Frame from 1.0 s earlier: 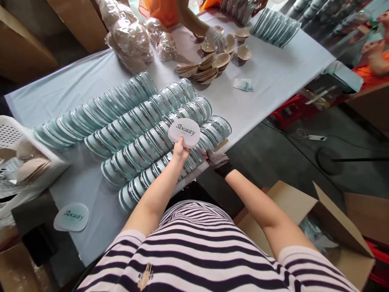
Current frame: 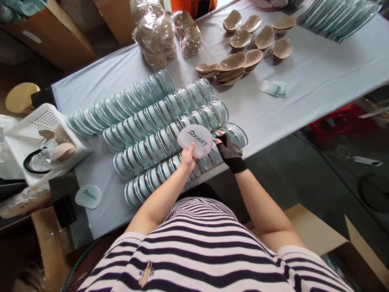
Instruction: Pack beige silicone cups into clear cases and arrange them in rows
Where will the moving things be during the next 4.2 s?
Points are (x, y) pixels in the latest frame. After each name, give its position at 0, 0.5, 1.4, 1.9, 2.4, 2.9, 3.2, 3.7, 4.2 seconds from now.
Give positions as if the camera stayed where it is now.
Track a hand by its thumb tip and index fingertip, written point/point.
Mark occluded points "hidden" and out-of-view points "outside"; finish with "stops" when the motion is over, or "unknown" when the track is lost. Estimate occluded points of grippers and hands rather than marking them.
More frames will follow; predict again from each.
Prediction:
stack of white oval beauty labels: (195, 140) (181, 139) (183, 143) (182, 144) (171, 150) (171, 150) (173, 151) (172, 151) (164, 162)
left hand: (193, 143)/(191, 139) (181, 144)/(180, 139) (181, 145)/(178, 141) (182, 147)/(180, 144) (170, 152)/(170, 149) (168, 151)/(169, 147) (169, 152)/(170, 148) (169, 153)/(170, 148) (171, 164)/(170, 160)
right hand: (215, 143)/(214, 136) (217, 158)/(217, 153) (200, 173)/(199, 171) (202, 150)/(202, 146) (205, 167)/(205, 161) (189, 178)/(193, 176) (189, 175)/(190, 173) (178, 176)/(181, 178) (180, 170)/(180, 155)

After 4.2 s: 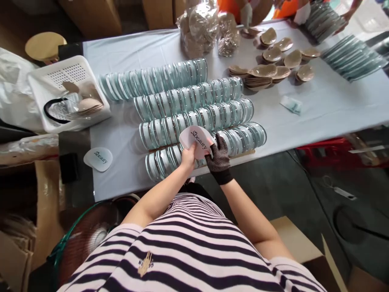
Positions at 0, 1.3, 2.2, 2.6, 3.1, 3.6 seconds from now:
stack of white oval beauty labels: (190, 140) (181, 136) (182, 134) (174, 139) (169, 136) (169, 136)
left hand: (197, 142)/(196, 139) (178, 136)/(178, 134) (181, 135)/(180, 133) (176, 139)/(176, 137) (165, 136)/(165, 134) (165, 136)/(165, 134)
right hand: (206, 149)/(208, 136) (198, 161)/(200, 161) (201, 138)/(202, 136) (197, 147)/(195, 144) (183, 167)/(184, 162) (183, 171)/(184, 165)

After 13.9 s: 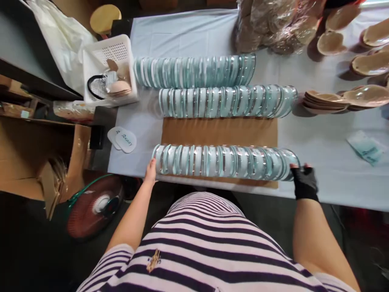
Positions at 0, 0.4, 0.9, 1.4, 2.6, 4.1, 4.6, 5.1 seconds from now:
left hand: (156, 158)/(158, 155) (157, 156)/(160, 150) (157, 156)/(161, 148) (158, 154)/(161, 147) (166, 161)/(167, 151) (165, 161)/(166, 151) (181, 167)/(184, 154) (177, 169)/(183, 154)
right hand: (292, 164)/(296, 162) (170, 150)/(173, 150) (162, 151)/(164, 147) (159, 172)/(162, 169) (174, 152)/(177, 149) unknown

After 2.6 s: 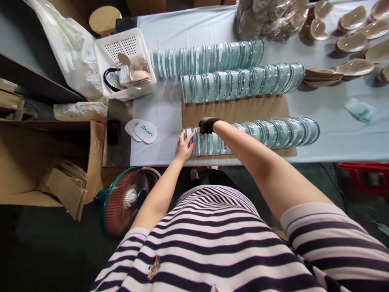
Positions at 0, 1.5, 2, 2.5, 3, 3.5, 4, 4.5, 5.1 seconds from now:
left hand: (196, 143)/(193, 134) (195, 143)/(193, 135) (211, 147)/(212, 134) (207, 149)/(210, 134) (207, 149)/(211, 134) (221, 146)/(223, 132) (221, 146)/(223, 132) (225, 147)/(226, 131) (236, 144)/(236, 131)

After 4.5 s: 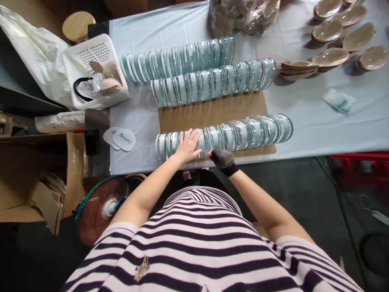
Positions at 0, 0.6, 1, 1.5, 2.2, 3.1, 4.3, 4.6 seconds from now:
left hand: (200, 148)/(200, 132) (211, 144)/(211, 131) (211, 144)/(210, 130) (227, 142)/(225, 127) (224, 142)/(222, 128) (238, 141)/(238, 127) (252, 138)/(251, 124) (252, 139)/(250, 124)
right hand: (208, 155)/(209, 154) (213, 134)/(212, 133) (214, 160)/(213, 157) (227, 127)/(227, 125) (227, 159)/(224, 158) (242, 134)/(240, 133) (256, 132)/(254, 133) (247, 153)/(244, 152)

